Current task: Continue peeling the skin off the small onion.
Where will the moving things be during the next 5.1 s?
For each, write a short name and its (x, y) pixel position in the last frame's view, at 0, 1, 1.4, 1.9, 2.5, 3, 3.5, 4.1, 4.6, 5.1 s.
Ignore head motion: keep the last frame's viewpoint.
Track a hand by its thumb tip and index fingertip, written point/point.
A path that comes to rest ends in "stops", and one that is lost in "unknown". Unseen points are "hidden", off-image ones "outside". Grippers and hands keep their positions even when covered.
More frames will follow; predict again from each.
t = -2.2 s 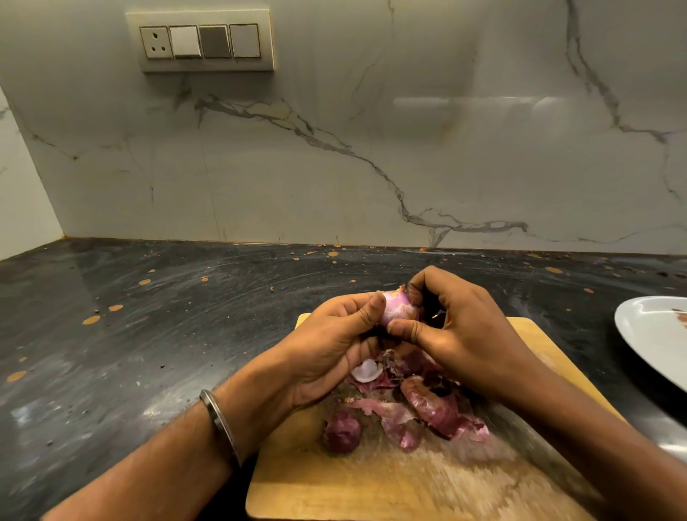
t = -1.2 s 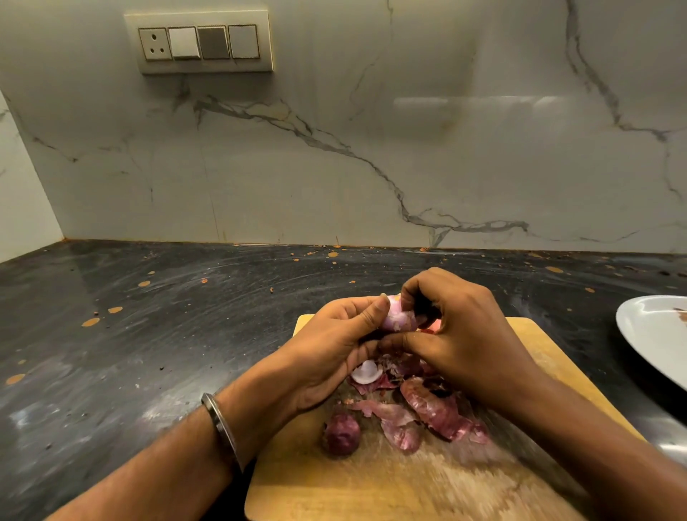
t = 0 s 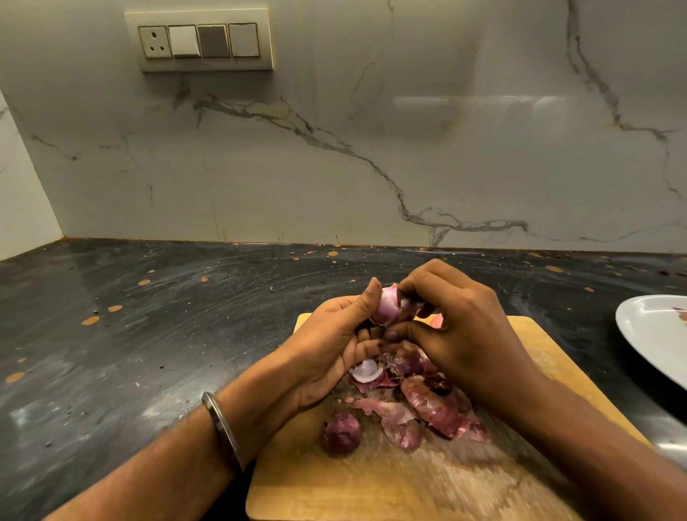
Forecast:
small peeled purple onion: (390, 305) (387, 301) (392, 299) (373, 291) (389, 296) (401, 303) (398, 307) (400, 300) (408, 288) (404, 294)
left hand: (379, 283)/(406, 313) (376, 279)/(409, 304) (381, 291)/(401, 293) (355, 284)/(382, 274) (373, 293)/(391, 278) (382, 300)/(403, 285) (381, 312)/(401, 293) (382, 312)/(388, 290) (370, 308)/(390, 300) (385, 292)/(393, 272)
right hand: (395, 329)/(400, 307) (412, 314)/(410, 310) (405, 310)/(418, 302) (402, 306)/(401, 301) (391, 303)/(414, 290) (387, 321)/(396, 282) (386, 324)/(393, 283) (391, 321)/(389, 272) (412, 287)/(397, 266) (402, 302)/(396, 263)

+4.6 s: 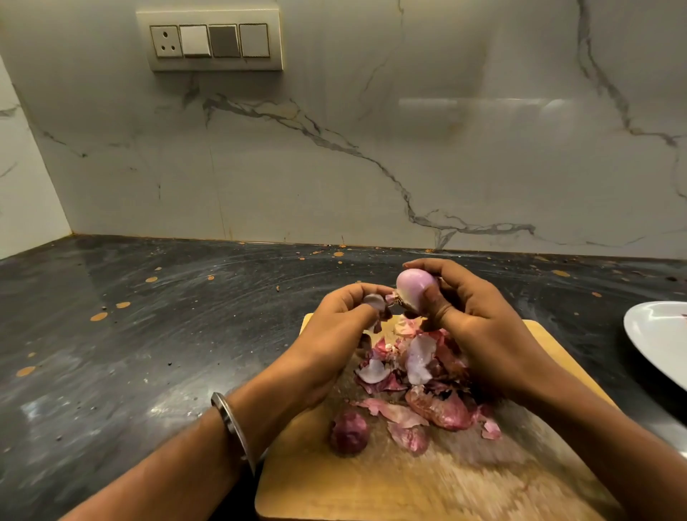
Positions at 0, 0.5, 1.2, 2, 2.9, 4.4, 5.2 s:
small peeled purple onion: (416, 290) (412, 296) (412, 301) (401, 303) (408, 302) (433, 289) (422, 292)
left hand: (377, 309)/(398, 302) (393, 293)/(401, 274) (397, 301)/(400, 278) (410, 326)/(392, 288) (396, 307)/(390, 294) (405, 353)/(420, 330) (386, 303)/(392, 316)
right hand: (420, 289)/(405, 268) (410, 304)/(404, 265) (411, 312)/(406, 279) (409, 307)/(395, 278) (415, 301)/(397, 280) (443, 264)/(418, 269) (433, 274)/(409, 276)

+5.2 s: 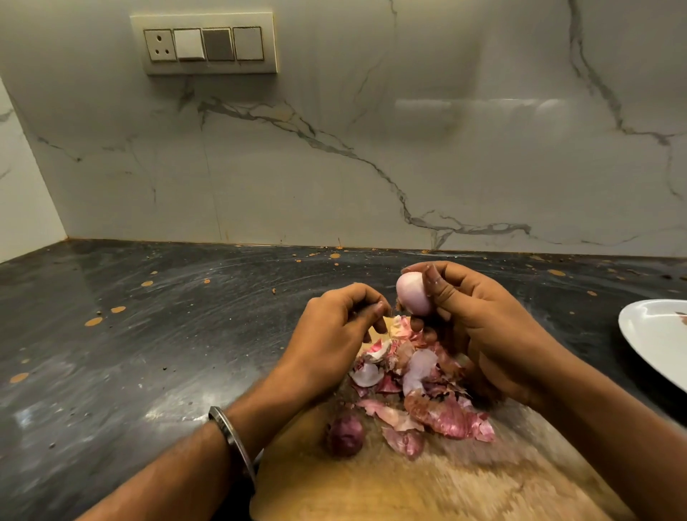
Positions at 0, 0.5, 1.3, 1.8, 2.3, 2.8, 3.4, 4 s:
small peeled purple onion: (416, 293) (411, 300) (405, 310) (418, 301) (416, 306) (411, 311) (414, 294) (424, 291)
left hand: (382, 305)/(387, 318) (385, 293)/(383, 288) (382, 302)/(385, 312) (400, 310)/(385, 337) (386, 306)/(395, 310) (385, 306)/(386, 315) (385, 302)/(395, 305) (380, 299)/(370, 329)
right hand: (427, 275)/(403, 277) (410, 309)/(405, 280) (392, 323)/(394, 292) (402, 310)/(412, 281) (400, 317)/(402, 280) (389, 338)/(392, 289) (397, 328)/(398, 278) (395, 325)/(417, 270)

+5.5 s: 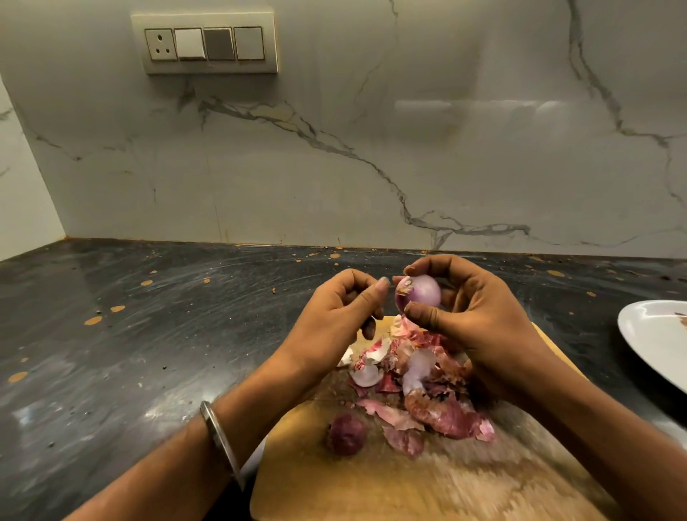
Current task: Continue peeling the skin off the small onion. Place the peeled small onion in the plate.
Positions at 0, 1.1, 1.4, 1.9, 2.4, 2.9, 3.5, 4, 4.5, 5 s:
small peeled purple onion: (419, 294) (416, 304) (415, 305) (407, 306) (412, 302) (410, 308) (408, 305) (486, 306) outside outside
left hand: (386, 283)/(385, 308) (387, 296)/(391, 294) (387, 296)/(390, 295) (383, 292)/(387, 297) (399, 294)/(388, 286) (385, 292)/(392, 289) (387, 293)/(393, 285) (490, 297)/(484, 285) outside outside
right hand: (409, 319)/(410, 272) (386, 334)/(404, 284) (384, 339)/(406, 282) (384, 346)/(394, 281) (386, 336)/(402, 278) (389, 342)/(398, 282) (388, 332)/(397, 280) (475, 325)/(485, 273) outside outside

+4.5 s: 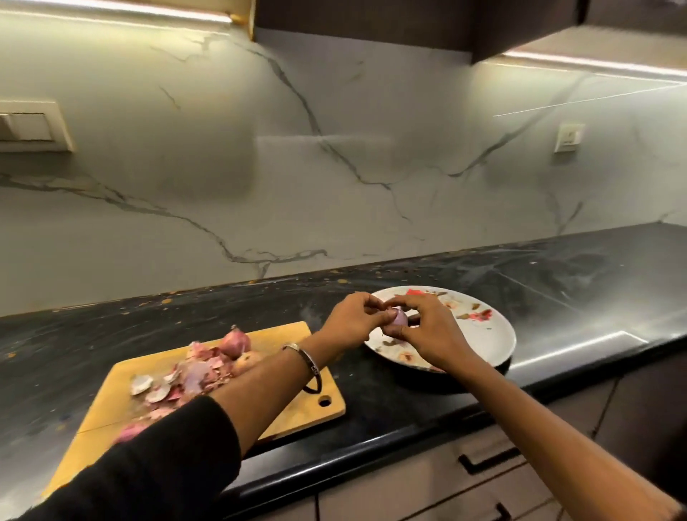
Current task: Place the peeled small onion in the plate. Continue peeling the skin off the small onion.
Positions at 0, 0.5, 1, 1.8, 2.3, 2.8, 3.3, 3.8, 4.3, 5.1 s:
small peeled purple onion: (397, 319) (422, 338) (420, 340) (418, 342) (418, 342) (418, 342) (418, 342) hidden hidden hidden
small brown-skinned onion: (248, 363) (248, 363) (248, 363) (244, 362) (219, 353) (197, 352) (182, 332) (185, 337) (167, 333) (172, 338)
left hand: (394, 312)/(385, 309) (421, 336)/(413, 327) (367, 305)/(367, 305) (213, 367)/(231, 352) (204, 332)/(207, 328) (181, 346)/(190, 331) (161, 326)/(184, 314) (157, 321)/(195, 327) (148, 318)/(184, 320) (147, 317)/(177, 322)
right hand: (384, 327)/(387, 301) (415, 348)/(418, 320) (374, 322)/(375, 301) (229, 374)/(222, 350) (201, 360)/(203, 337) (193, 361)/(193, 336) (179, 333)/(177, 313) (200, 325)/(191, 325) (199, 348)/(196, 362) (187, 328)/(188, 333)

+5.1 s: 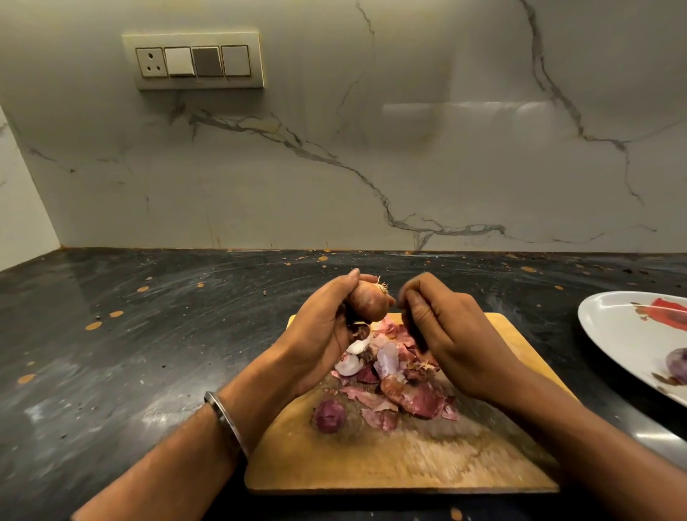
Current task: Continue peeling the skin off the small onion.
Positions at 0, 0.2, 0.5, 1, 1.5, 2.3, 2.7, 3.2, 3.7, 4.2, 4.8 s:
small brown-skinned onion: (368, 302) (372, 305) (385, 306) (386, 313) (383, 317) (383, 303) (377, 309) (383, 311) (386, 303) (363, 286) (377, 297)
left hand: (354, 271)/(377, 284) (353, 268)/(380, 291) (381, 260)/(399, 308) (388, 268)/(402, 321) (385, 274)/(408, 301) (378, 265)/(395, 307) (377, 263)/(386, 317) (398, 289)/(391, 313) (383, 284)/(402, 292) (351, 265)/(388, 276) (369, 280)/(396, 292)
right hand: (403, 295)/(398, 301) (389, 314)/(390, 293) (405, 295)/(406, 303) (401, 296)/(412, 322) (398, 298)/(411, 324) (402, 297)/(406, 317) (397, 308)/(400, 320) (399, 312)/(411, 334) (410, 299)/(420, 322) (384, 342)/(415, 354) (400, 299)/(399, 282)

